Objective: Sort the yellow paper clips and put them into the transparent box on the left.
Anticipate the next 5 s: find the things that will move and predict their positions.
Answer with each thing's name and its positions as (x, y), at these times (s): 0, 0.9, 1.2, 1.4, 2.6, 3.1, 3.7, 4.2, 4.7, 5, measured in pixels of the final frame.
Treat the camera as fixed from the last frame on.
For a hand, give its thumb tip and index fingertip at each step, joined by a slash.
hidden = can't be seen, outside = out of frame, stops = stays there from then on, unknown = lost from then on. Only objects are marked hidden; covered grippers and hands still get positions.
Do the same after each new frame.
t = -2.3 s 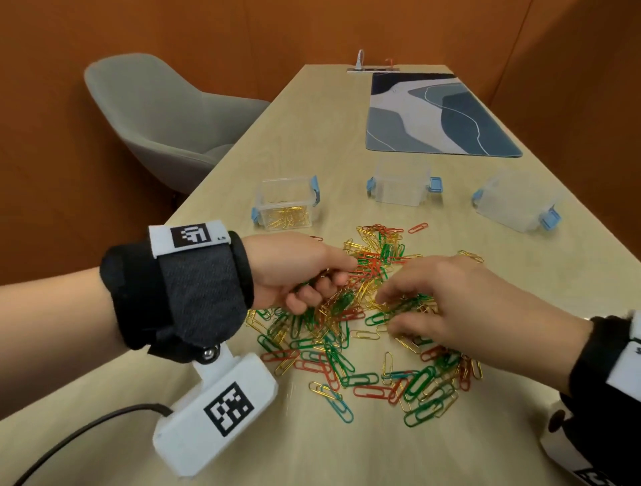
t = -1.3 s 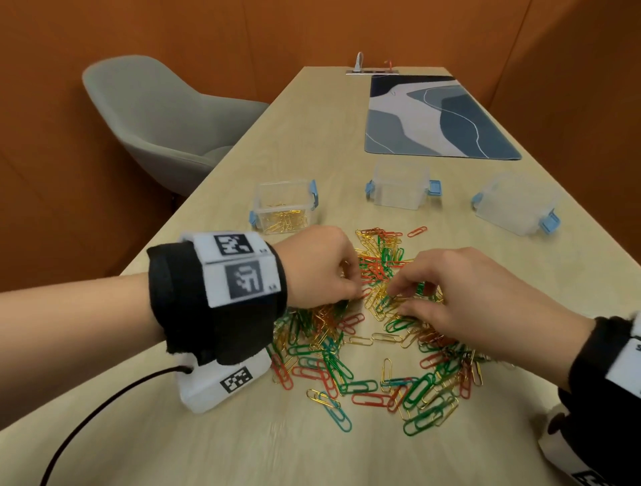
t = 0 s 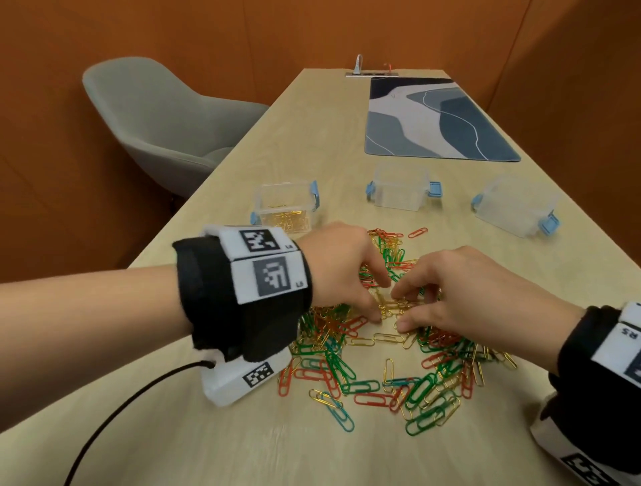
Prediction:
bunch of yellow paper clips: hidden (339, 275) (351, 303) (325, 281) (344, 292) (350, 290) (312, 242) (284, 209) (286, 219) (286, 219)
pile of mixed colored paper clips: (369, 339) (369, 339) (369, 339) (369, 339) (369, 339) (369, 339) (369, 339) (369, 339) (342, 326) (346, 339)
left hand: (395, 311)/(399, 280) (355, 264)/(356, 273) (377, 265)/(391, 294) (366, 261)/(354, 279) (363, 255)/(386, 283) (365, 256)/(385, 274) (364, 276)/(339, 285) (300, 125)/(308, 160) (301, 276)/(302, 265) (324, 314)/(323, 296)
right hand: (385, 325)/(379, 291) (381, 296)/(396, 306) (358, 291)/(362, 279) (366, 340)/(351, 291) (352, 327)/(355, 321) (364, 289)/(360, 295) (406, 269)/(418, 284) (370, 382)/(383, 316) (345, 317)/(336, 304) (341, 310)/(329, 299)

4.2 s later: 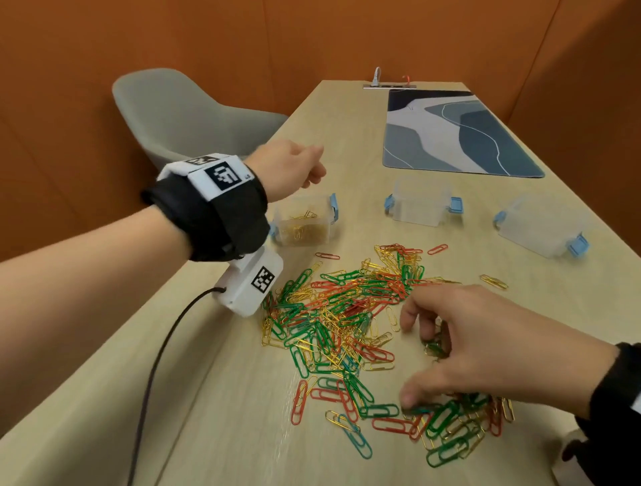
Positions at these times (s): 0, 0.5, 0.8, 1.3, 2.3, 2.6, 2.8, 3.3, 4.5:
pile of mixed colored paper clips: (361, 336) (362, 347) (366, 365) stops
left hand: (323, 140)/(329, 174) (319, 291)/(320, 280) (341, 332)/(341, 312) (353, 338)/(359, 311) (352, 339)/(360, 305) (348, 325)/(346, 323) (348, 305)/(344, 312) (361, 273)/(353, 300) (367, 339)/(363, 315)
right hand: (390, 408)/(403, 338) (364, 337)/(355, 322) (359, 329)/(347, 317) (366, 326)/(355, 312) (373, 343)/(365, 306) (383, 339)/(382, 335) (375, 322)/(371, 317) (349, 306)/(347, 298) (352, 353)/(341, 330)

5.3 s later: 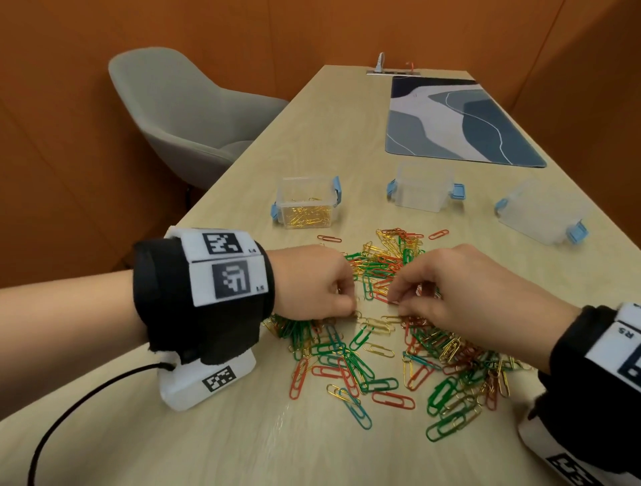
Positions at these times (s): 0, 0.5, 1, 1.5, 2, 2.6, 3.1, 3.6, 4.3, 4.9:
bunch of yellow paper clips: hidden hidden hidden (333, 289) (295, 280) hidden hidden hidden hidden (298, 284)
pile of mixed colored paper clips: (373, 336) (373, 336) (373, 336) (373, 336) (373, 336) (354, 339) stops
left hand: (363, 301)/(351, 305) (366, 281)/(350, 295) (365, 314)/(360, 309) (345, 272)/(364, 287) (345, 264)/(318, 277) (315, 280)/(276, 287) (319, 266)/(323, 279) (323, 301)/(332, 280) (313, 254)/(297, 263) (331, 252)/(338, 284)
right hand: (390, 304)/(380, 303) (365, 333)/(377, 314) (383, 318)/(385, 331) (365, 294)/(376, 299) (338, 353)/(325, 338) (347, 326)/(336, 318) (346, 298)/(327, 292) (343, 299)/(343, 298) (346, 299)/(354, 309) (326, 271)/(319, 280)

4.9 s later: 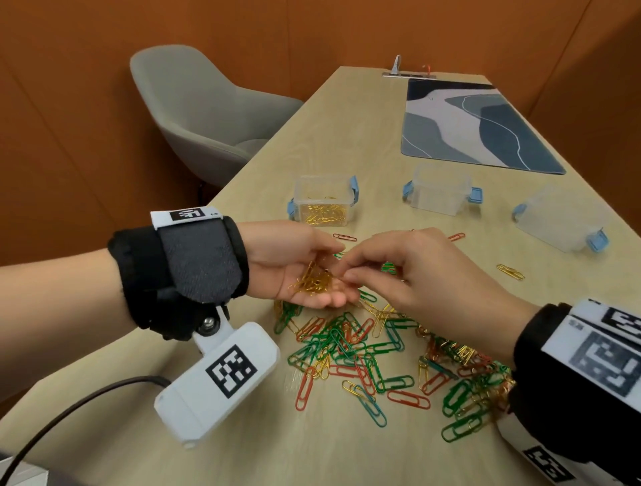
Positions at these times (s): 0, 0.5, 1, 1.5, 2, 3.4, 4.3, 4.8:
bunch of yellow paper clips: (316, 280) hidden hidden hidden (302, 262) (330, 194) (329, 206) hidden
pile of mixed colored paper clips: (371, 341) (371, 341) (371, 341) (371, 341) (371, 341) (371, 341) (390, 327) (387, 328)
left hand: (349, 250)/(356, 282) (353, 287)/(343, 275) (348, 283)/(317, 289) (329, 263)/(317, 267) (318, 263)/(320, 252) (349, 151)/(340, 167) (345, 251)/(341, 238) (388, 255)/(406, 253)
right hand: (345, 268)/(337, 276) (362, 302)/(358, 290) (363, 300)/(369, 298) (364, 306)/(366, 318) (358, 305)/(358, 315) (420, 282)/(421, 290) (432, 303)/(439, 280) (435, 264)/(410, 245)

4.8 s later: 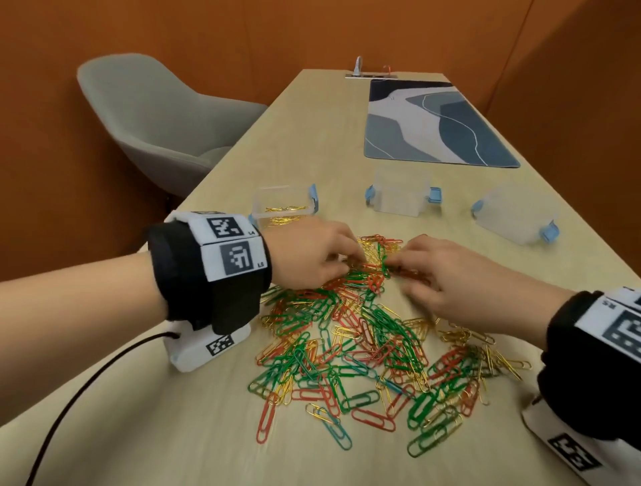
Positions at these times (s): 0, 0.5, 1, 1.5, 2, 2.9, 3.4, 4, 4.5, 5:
left hand: (351, 265)/(370, 260) (382, 261)/(370, 233) (380, 282)/(379, 257) (357, 263)/(359, 259) (335, 227)/(343, 244) (354, 276)/(356, 267) (350, 271)/(354, 267) (358, 243)/(370, 271) (378, 257)/(373, 242) (341, 293)/(341, 283)
right hand: (397, 270)/(373, 252) (400, 266)/(389, 250) (390, 274)/(380, 258) (383, 282)/(380, 273) (392, 290)/(394, 289) (368, 285)/(361, 277) (381, 284)/(381, 297) (349, 258)/(346, 262) (397, 265)/(379, 261) (367, 289)/(360, 292)

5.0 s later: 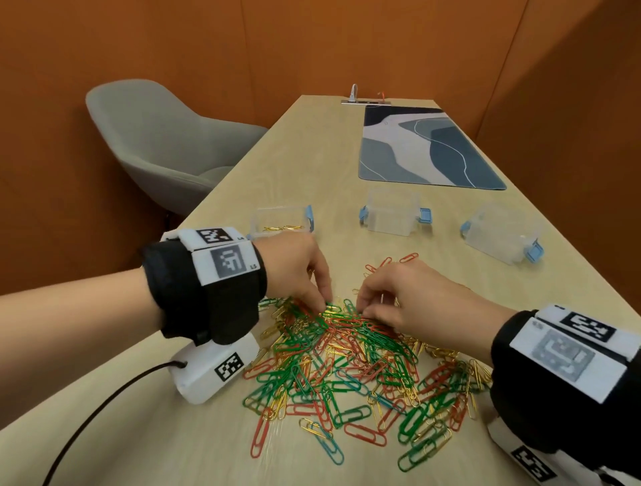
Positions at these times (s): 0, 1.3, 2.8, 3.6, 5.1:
pile of mixed colored paper clips: (351, 369) (351, 369) (337, 364) (338, 381) (336, 375)
left hand: (334, 310)/(334, 300) (297, 193)/(299, 207) (382, 266)/(393, 247) (355, 357)/(361, 346) (362, 317)/(366, 306)
right hand: (359, 306)/(352, 309) (342, 346)/(348, 331) (391, 326)/(378, 302) (408, 331)/(402, 333) (394, 354)/(376, 327)

